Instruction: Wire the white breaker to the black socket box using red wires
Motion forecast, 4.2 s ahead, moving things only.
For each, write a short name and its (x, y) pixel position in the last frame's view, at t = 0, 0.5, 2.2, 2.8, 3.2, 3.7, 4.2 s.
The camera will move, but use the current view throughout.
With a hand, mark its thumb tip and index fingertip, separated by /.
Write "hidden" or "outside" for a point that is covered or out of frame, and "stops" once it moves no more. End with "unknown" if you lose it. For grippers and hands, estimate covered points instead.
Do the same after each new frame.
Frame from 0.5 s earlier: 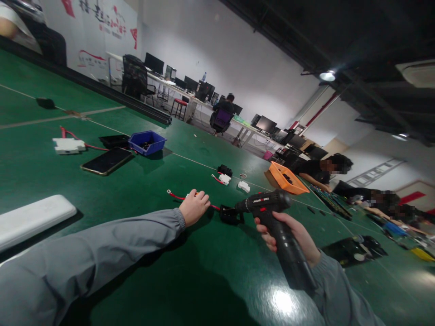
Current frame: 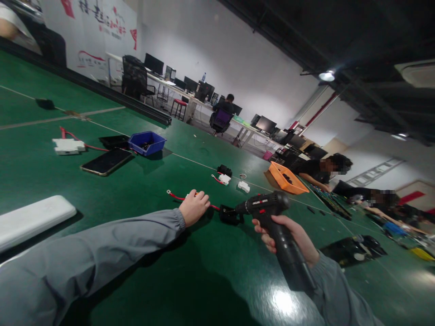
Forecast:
black cordless drill: (277, 224) (279, 228) (261, 224) (267, 229) stops
right hand: (268, 216)/(257, 220) (270, 221)/(258, 224) (267, 226)/(264, 215) (222, 217)/(224, 212) (220, 217)/(220, 209) (219, 221)/(218, 220) (221, 236)/(218, 235)

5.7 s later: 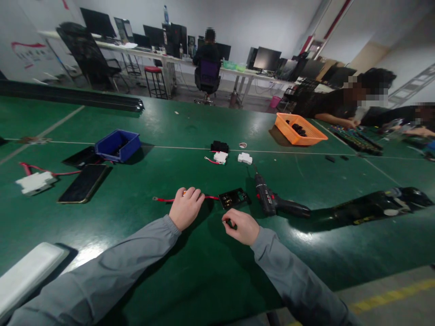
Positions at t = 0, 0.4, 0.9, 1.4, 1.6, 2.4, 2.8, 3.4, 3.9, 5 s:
right hand: (227, 224)/(223, 222) (225, 225)/(223, 225) (229, 220)/(226, 219) (232, 214)/(232, 213) (232, 213)/(233, 212) (235, 211)/(234, 213) (233, 211)/(232, 211) (238, 212)/(236, 210) (236, 212)/(236, 212) (220, 193)/(223, 194)

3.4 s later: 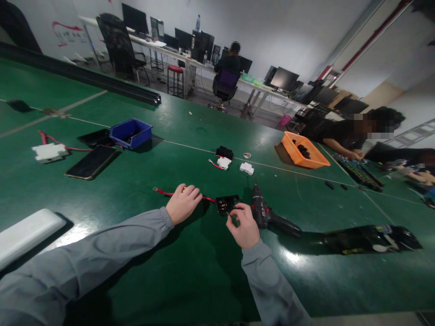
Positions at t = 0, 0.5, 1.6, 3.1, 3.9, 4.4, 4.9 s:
black cordless drill: (268, 216) (268, 216) hidden (262, 210) (287, 228) (260, 228) (258, 229)
right hand: (231, 217)/(230, 216) (230, 218)/(230, 217) (218, 197)/(220, 198) (262, 220)/(266, 202) (280, 214)/(268, 224) (248, 219)/(249, 228) (246, 220)/(251, 231)

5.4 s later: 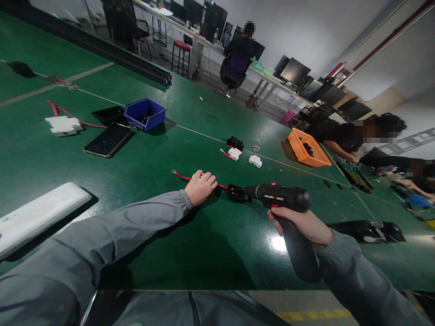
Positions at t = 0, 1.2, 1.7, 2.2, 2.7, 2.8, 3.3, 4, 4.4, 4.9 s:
black cordless drill: (289, 215) (289, 215) (289, 214) (288, 215) (288, 216) (287, 217) (289, 220) (273, 210) (271, 208) (275, 211)
left hand: (214, 185)/(212, 186) (213, 185)/(212, 186) (213, 185)/(213, 187) (213, 186)/(213, 186) (213, 185)/(213, 186) (212, 185)/(213, 186) (213, 186)/(213, 186) (213, 186)/(215, 186) (213, 186)/(216, 184) (219, 193)/(225, 189)
right hand: (270, 207)/(271, 218) (270, 207)/(271, 219) (269, 207)/(271, 219) (270, 209)/(271, 220) (269, 211)/(264, 214) (269, 212)/(263, 214) (274, 218)/(265, 217) (278, 214)/(275, 193) (272, 215)/(272, 192) (270, 216)/(263, 208)

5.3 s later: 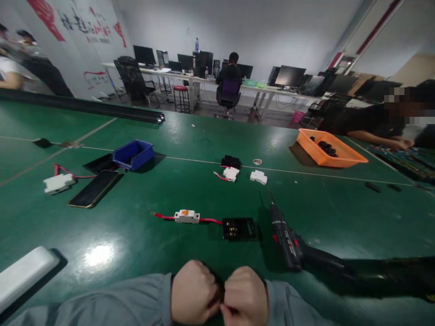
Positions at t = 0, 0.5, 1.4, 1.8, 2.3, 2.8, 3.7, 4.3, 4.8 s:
left hand: (217, 304)/(208, 298) (220, 317)/(207, 309) (213, 310)/(204, 302) (216, 314)/(205, 304) (213, 307)/(203, 301) (214, 305)/(204, 299) (212, 304)/(203, 298) stops
right hand: (221, 305)/(231, 309) outside (213, 323)/outside (213, 325)/outside (210, 324)/outside (212, 323)/outside (209, 322)/outside (210, 321)/outside (210, 319)/(224, 323)

